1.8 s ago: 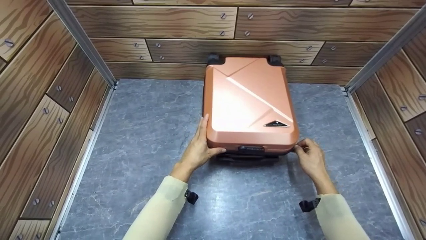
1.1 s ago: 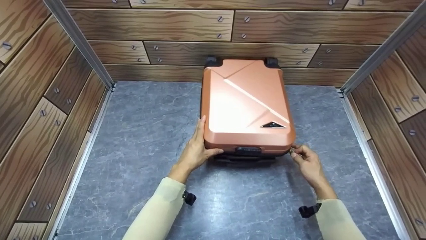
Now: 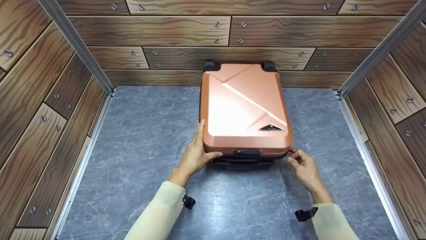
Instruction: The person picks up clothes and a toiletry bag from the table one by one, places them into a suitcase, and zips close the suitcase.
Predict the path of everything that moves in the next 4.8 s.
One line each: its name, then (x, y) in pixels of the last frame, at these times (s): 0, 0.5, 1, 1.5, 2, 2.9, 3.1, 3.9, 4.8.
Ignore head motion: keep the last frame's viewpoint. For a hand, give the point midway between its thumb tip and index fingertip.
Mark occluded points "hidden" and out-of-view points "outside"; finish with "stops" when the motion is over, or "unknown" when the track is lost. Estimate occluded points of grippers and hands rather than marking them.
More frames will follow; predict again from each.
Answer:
right hand: (292, 161) (288, 163) (289, 163) (289, 162) (291, 162) (289, 163) (290, 164) (282, 169) (281, 166)

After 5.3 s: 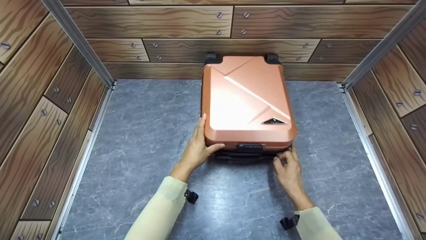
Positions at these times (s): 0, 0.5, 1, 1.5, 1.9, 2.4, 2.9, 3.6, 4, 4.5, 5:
right hand: (282, 162) (282, 163) (278, 163) (278, 164) (273, 165) (276, 163) (273, 163) (270, 162) (269, 162) (269, 163) (266, 164)

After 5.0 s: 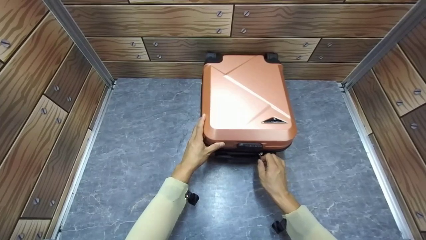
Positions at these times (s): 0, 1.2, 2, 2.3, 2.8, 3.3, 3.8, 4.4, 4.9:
right hand: (266, 163) (259, 163) (249, 163) (245, 163) (242, 163) (239, 163) (225, 164) (219, 163) (233, 160)

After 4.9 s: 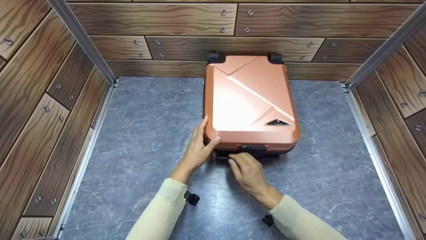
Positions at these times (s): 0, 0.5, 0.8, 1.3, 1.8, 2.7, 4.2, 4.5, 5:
rose-gold hard-shell suitcase: (251, 103) (251, 103) (251, 103) (250, 104) (246, 107) (245, 111) stops
left hand: (220, 129) (217, 123) (217, 121) (218, 125) (222, 138) (215, 130) (206, 96) (206, 105) (207, 117)
right hand: (236, 160) (287, 136) (301, 120) (297, 119) (298, 115) (303, 117) (299, 134) (302, 126) (303, 113)

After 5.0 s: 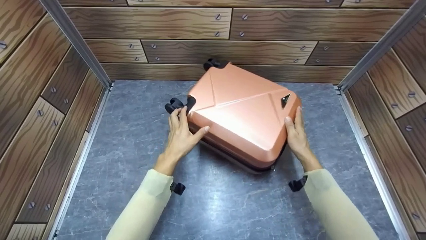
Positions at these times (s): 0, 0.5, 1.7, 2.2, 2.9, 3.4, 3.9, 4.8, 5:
left hand: (203, 120) (203, 128) (198, 132) (202, 140) (199, 138) (190, 134) (195, 132) (209, 131) (209, 130)
right hand: (298, 115) (297, 115) (291, 119) (291, 111) (297, 118) (292, 139) (292, 144) (295, 149) (294, 150)

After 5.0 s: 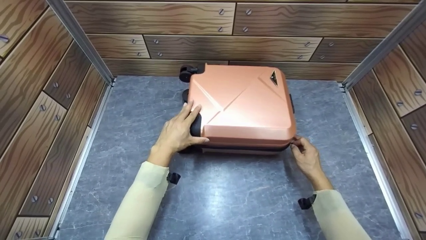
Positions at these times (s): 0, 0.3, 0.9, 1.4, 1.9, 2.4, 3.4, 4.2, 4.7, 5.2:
right hand: (296, 148) (295, 151) (294, 151) (293, 150) (292, 154) (295, 149) (287, 156) (280, 157) stops

